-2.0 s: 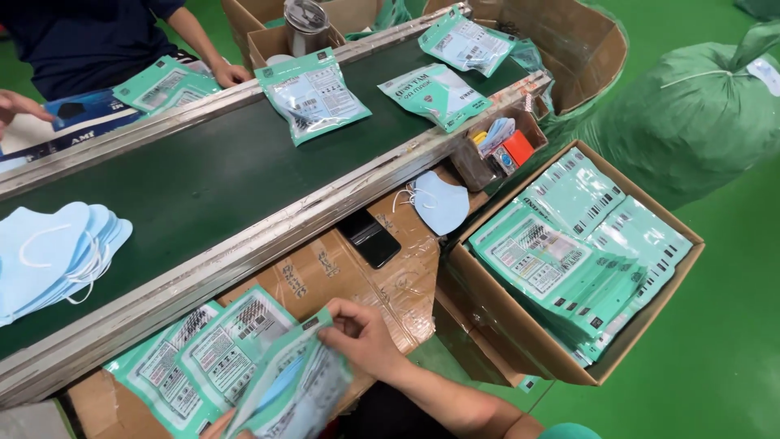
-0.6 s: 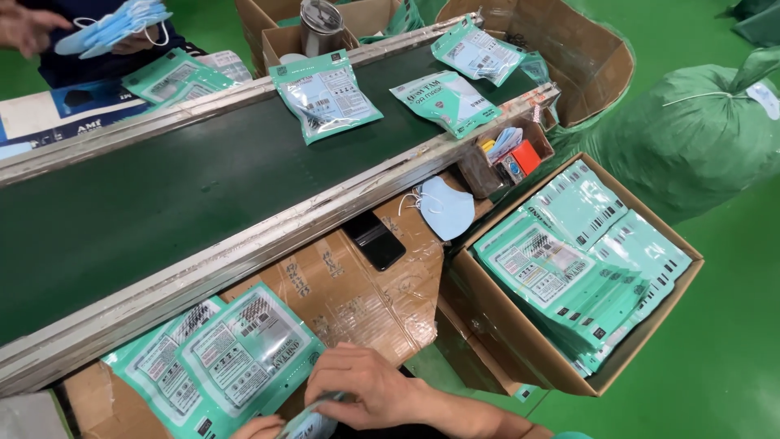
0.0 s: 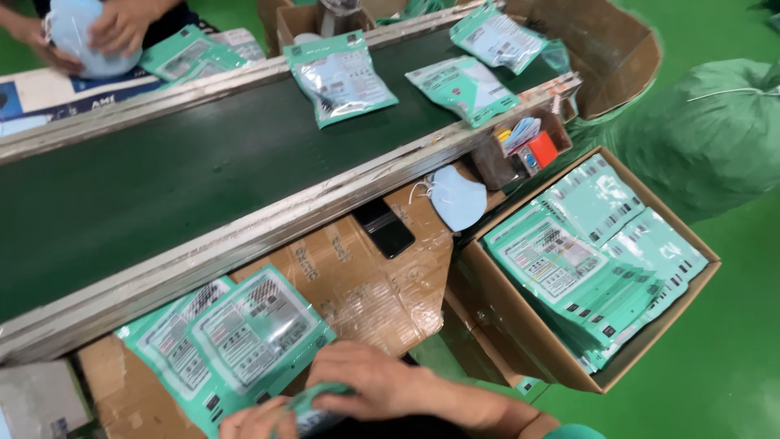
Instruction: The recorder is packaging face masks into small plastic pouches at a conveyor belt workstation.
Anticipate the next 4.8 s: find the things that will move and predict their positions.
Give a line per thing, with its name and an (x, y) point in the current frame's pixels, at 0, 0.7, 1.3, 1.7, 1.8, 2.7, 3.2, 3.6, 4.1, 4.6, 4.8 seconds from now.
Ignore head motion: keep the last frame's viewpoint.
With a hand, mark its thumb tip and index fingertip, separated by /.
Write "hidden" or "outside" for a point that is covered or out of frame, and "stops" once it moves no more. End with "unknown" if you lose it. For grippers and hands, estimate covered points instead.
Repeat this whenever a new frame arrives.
green mask pouch: (311, 412) (266, 208) (320, 169) stops
green mask pouch: (260, 333) (205, 377) (170, 366) (156, 380) (158, 380) (175, 379) stops
stack of empty green pouches: (173, 354) (173, 354) (173, 354) (219, 403) (219, 403) (220, 420) stops
bunch of blue face masks: hidden outside outside outside outside outside (100, 245) (327, 319) (333, 321) (328, 322) (310, 318)
left hand: (280, 410)/(274, 407) (204, 435)/(184, 416) (164, 413)/(129, 412) (162, 393)/(123, 395) (163, 394)/(121, 398) (91, 371)/(1, 370) (146, 247)/(135, 220) (339, 337)/(293, 297) (358, 345)/(306, 299) (350, 334)/(330, 308) (335, 330)/(316, 314)
right hand: (319, 408)/(317, 393) (319, 220)/(305, 213) (251, 306)/(247, 294) (234, 350)/(235, 310) (238, 351)/(237, 309) (272, 302)/(255, 294) (296, 292)/(299, 259) (350, 314)/(338, 272) (347, 328)/(348, 267) (345, 341)/(339, 286) (349, 309)/(348, 300)

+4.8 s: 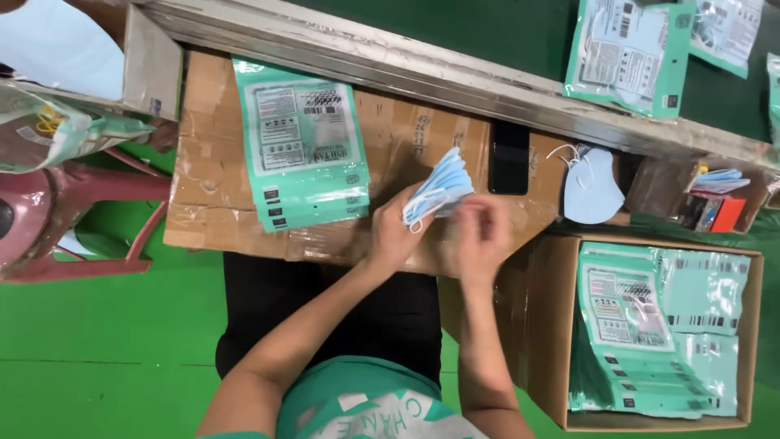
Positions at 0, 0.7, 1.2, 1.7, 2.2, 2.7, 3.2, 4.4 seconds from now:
green mask pouch: (302, 132) (302, 132) (302, 132) (302, 132) (302, 132) (302, 132) (302, 132) (282, 145)
bunch of blue face masks: (439, 189) (434, 206) (423, 194) (424, 197) (428, 199) (432, 206) (448, 212) (356, 209)
left hand: (433, 213)/(429, 185) (414, 206)/(415, 200) (372, 185)/(390, 184) (375, 190)/(394, 189) (412, 209)/(409, 183) (418, 212)/(417, 187) (425, 224)/(415, 169) (323, 180)/(322, 178)
right hand: (462, 208)/(468, 201) (488, 206)/(476, 193) (511, 213)/(495, 196) (496, 216)/(478, 199) (486, 214)/(501, 183) (476, 215)/(488, 180) (451, 225)/(457, 196) (384, 186)/(384, 177)

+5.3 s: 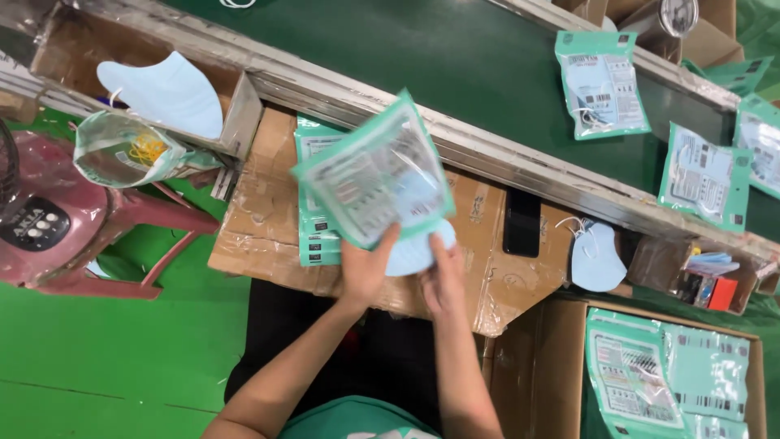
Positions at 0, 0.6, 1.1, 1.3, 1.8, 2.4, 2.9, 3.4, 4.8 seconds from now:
green mask pouch: (375, 173) (396, 224) (455, 260) (437, 267) (428, 286) (428, 290) (577, 88) (658, 117) (658, 117)
bunch of blue face masks: (417, 232) (409, 231) (469, 261) (441, 271) (428, 295) (430, 302) (591, 92) hidden hidden
bunch of blue face masks: hidden outside outside outside outside outside outside outside (524, 276)
left hand: (396, 227)/(391, 210) (430, 299)/(438, 290) (452, 271)/(454, 261) (404, 247)/(406, 230) (411, 261)/(412, 257) (428, 284)/(428, 273) (401, 234)/(382, 173) (355, 13)/outside (489, 259)/(488, 249)
right hand: (435, 236)/(430, 224) (440, 250)/(439, 232) (497, 265)/(519, 246) (496, 260)/(497, 254) (471, 265)/(471, 265) (439, 282)/(443, 276) (528, 178)/(577, 148) (424, 246)/(429, 233) (497, 274)/(533, 257)

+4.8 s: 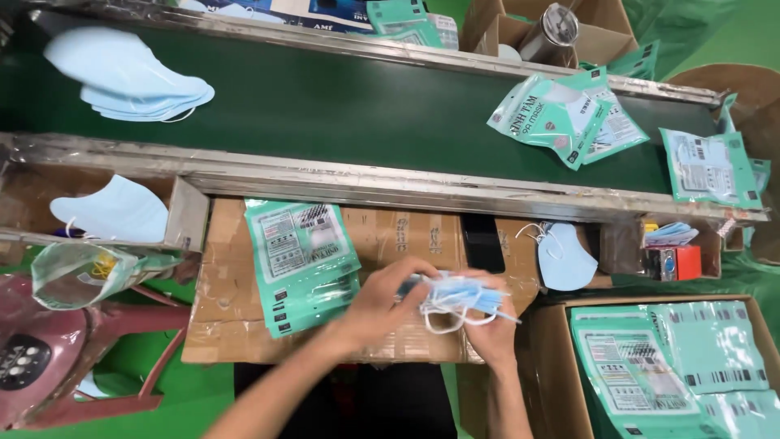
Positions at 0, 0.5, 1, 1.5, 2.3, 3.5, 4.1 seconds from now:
green mask pouch: (302, 244) (302, 244) (302, 244) (311, 253) (315, 258) (366, 259) (395, 325)
bunch of blue face masks: (463, 299) (431, 302) (429, 297) (434, 296) (349, 308) (376, 278) (384, 323)
left hand: (429, 291)/(429, 282) (423, 330)/(394, 262) (410, 314)/(401, 271) (315, 295)/(318, 281) (314, 286)/(312, 280) (374, 315)/(370, 300) (383, 317)/(379, 300)
right hand: (446, 304)/(470, 279) (419, 318)/(451, 270) (442, 311)/(441, 293) (460, 298)/(460, 284) (365, 293)/(364, 285) (393, 307)/(382, 299) (407, 328)/(413, 316)

